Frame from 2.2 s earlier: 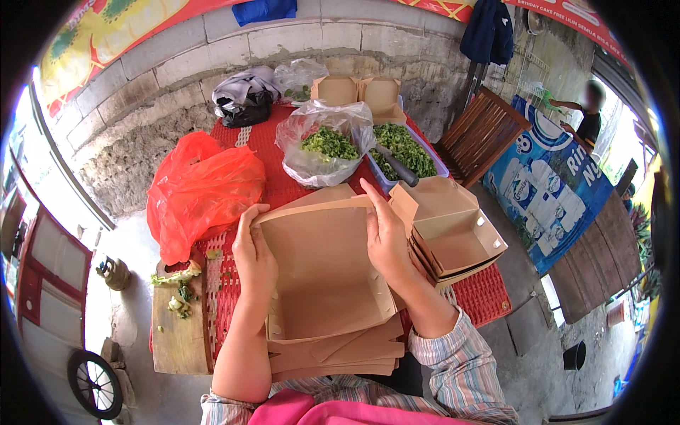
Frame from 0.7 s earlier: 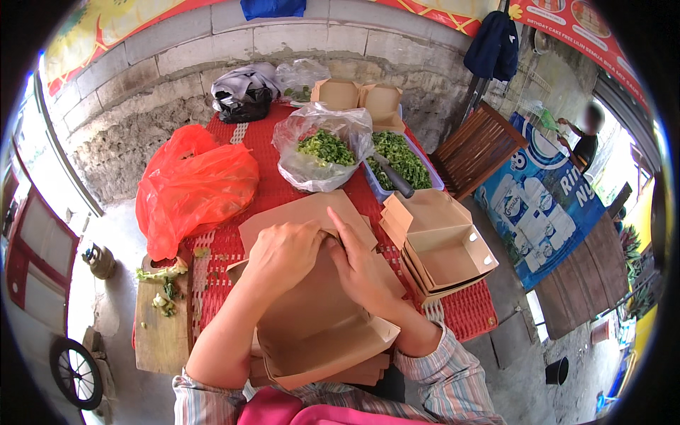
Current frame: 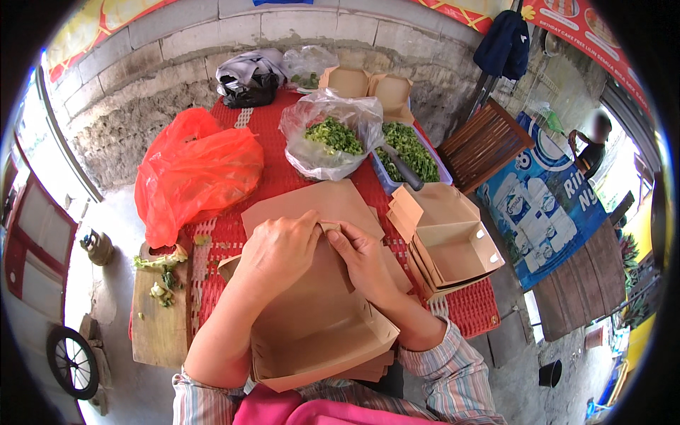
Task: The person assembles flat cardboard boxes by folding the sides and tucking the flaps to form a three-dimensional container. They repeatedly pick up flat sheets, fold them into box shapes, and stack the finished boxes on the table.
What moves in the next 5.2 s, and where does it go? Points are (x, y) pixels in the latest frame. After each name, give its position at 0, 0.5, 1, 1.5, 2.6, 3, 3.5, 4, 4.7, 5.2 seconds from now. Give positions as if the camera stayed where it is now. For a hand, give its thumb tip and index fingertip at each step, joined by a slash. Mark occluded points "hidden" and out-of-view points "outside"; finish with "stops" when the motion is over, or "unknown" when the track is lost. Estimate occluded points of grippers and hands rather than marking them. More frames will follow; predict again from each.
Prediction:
brown cardboard food box: (317, 310) (316, 312) (316, 314) (317, 315) (326, 276) (334, 277) (333, 272) (336, 275) (332, 276) (318, 263)
left hand: (312, 230)/(306, 229) (316, 236)/(308, 233) (317, 235)/(312, 235) (321, 237)/(317, 236) (294, 199)/(303, 184) (310, 219)/(311, 196) (289, 191)/(313, 194) (298, 198)/(317, 197) (306, 206)/(311, 204) (257, 182)/(267, 207)
right hand: (329, 234)/(319, 227) (327, 236)/(322, 240) (327, 242)/(328, 250) (334, 244)/(334, 253) (387, 198)/(381, 207) (350, 222)/(351, 190) (317, 197)/(317, 188) (310, 200)/(317, 191) (315, 199)/(318, 196) (334, 170)/(345, 145)

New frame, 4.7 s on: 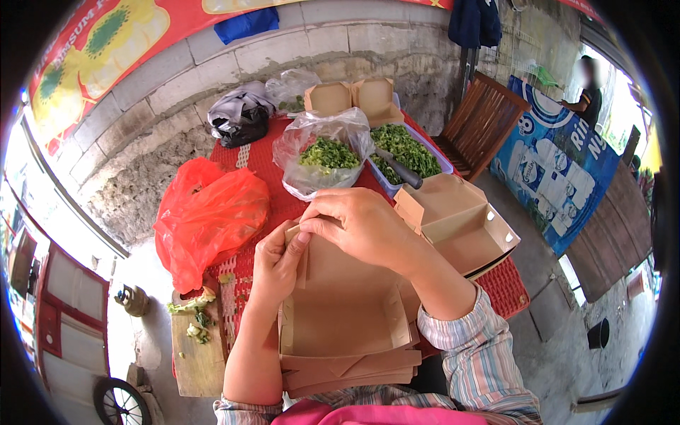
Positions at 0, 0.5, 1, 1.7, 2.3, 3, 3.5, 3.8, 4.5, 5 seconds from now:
brown cardboard food box: (342, 291) (327, 281) (317, 253) (325, 217) (305, 231) (308, 242) (312, 232) (449, 213) (455, 221) (451, 230)
stack of nested cardboard boxes: (461, 223) (461, 223) (461, 223) (461, 223) (461, 223) (461, 223) (461, 223) (461, 223) (461, 223) (437, 272)
left hand: (306, 232)/(311, 228) (257, 221)/(272, 239) (237, 209)/(262, 205) (265, 209)/(282, 208) (255, 210)/(258, 209) (282, 224)/(279, 224) (263, 230)/(262, 215) (402, 212)/(397, 171) (398, 216)/(387, 195) (412, 217)/(412, 207)
right hand: (309, 226)/(312, 221) (314, 198)/(319, 172) (364, 204)/(360, 201) (380, 199)/(380, 189) (347, 227)/(348, 197) (357, 232)/(345, 219) (353, 231)/(333, 210) (471, 167)/(458, 154) (475, 214)/(466, 197) (468, 219)/(462, 202)

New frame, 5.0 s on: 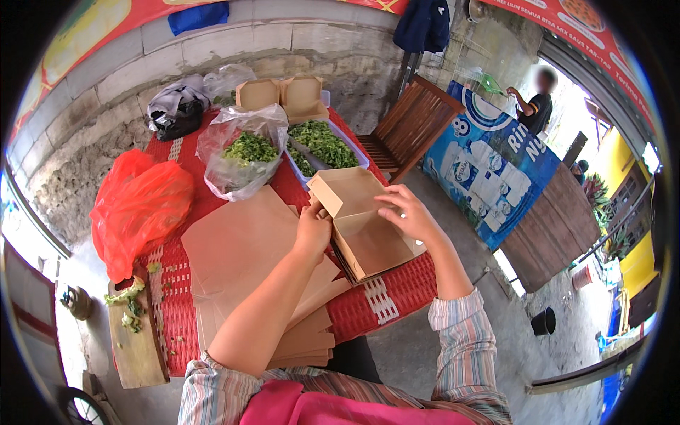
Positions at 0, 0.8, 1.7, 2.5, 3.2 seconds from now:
stack of nested cardboard boxes: (353, 260) (358, 270) (355, 275) (346, 266) (344, 263)
left hand: (328, 208)/(329, 199) (340, 217)/(310, 193) (328, 228)/(322, 205) (341, 220)/(323, 195) (259, 337)/(256, 315)
right hand: (383, 210)/(378, 194) (396, 198)/(390, 189) (385, 213)/(379, 194) (358, 280)/(368, 267) (299, 326)/(289, 313)

